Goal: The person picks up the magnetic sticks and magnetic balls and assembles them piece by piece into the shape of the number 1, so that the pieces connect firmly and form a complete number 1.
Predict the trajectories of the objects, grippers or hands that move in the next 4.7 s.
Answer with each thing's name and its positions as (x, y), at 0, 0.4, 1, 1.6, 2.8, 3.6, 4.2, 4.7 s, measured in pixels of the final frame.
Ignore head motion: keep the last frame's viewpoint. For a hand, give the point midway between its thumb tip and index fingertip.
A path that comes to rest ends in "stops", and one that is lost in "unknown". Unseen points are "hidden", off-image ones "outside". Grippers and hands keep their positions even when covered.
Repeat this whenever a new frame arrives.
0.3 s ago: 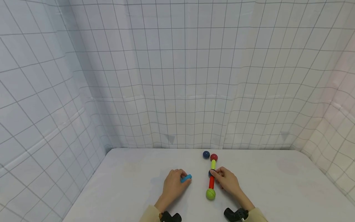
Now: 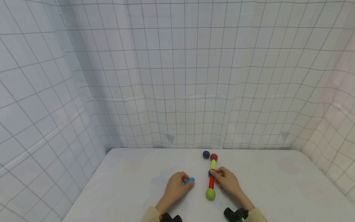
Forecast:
light blue magnetic stick: (189, 181) (193, 183) (195, 187) (198, 196) (205, 206) (208, 207) stops
left hand: (186, 181) (189, 184) (191, 189) (195, 195) (201, 204) (203, 205) stops

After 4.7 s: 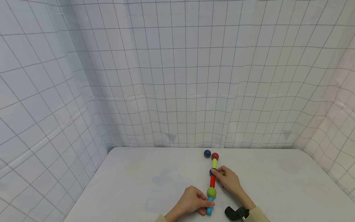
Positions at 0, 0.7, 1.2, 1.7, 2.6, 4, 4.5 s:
left hand: (206, 204) (206, 204) (207, 204) (207, 204) (201, 192) (204, 154) (202, 153)

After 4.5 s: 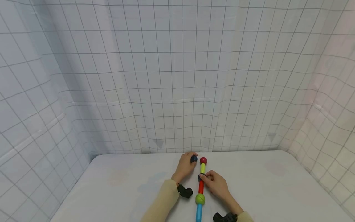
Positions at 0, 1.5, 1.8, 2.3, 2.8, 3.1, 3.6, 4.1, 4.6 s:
dark blue magnetic ball: (194, 159) (182, 178) (181, 185) (180, 194) stops
left hand: (190, 158) (179, 176) (178, 183) (177, 192) stops
right hand: (196, 176) (194, 175) (194, 175) (194, 175) (194, 175) (194, 175) (194, 174) (198, 186) (195, 202)

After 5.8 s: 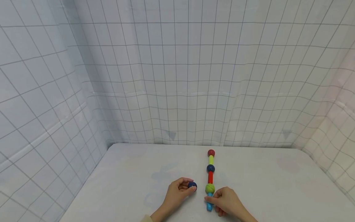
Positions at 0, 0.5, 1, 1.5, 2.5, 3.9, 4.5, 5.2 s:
dark blue magnetic ball: (192, 186) (194, 188) (197, 193) (200, 199) (205, 210) (210, 212) stops
left hand: (189, 184) (190, 185) (193, 191) (195, 198) (200, 207) (204, 209) stops

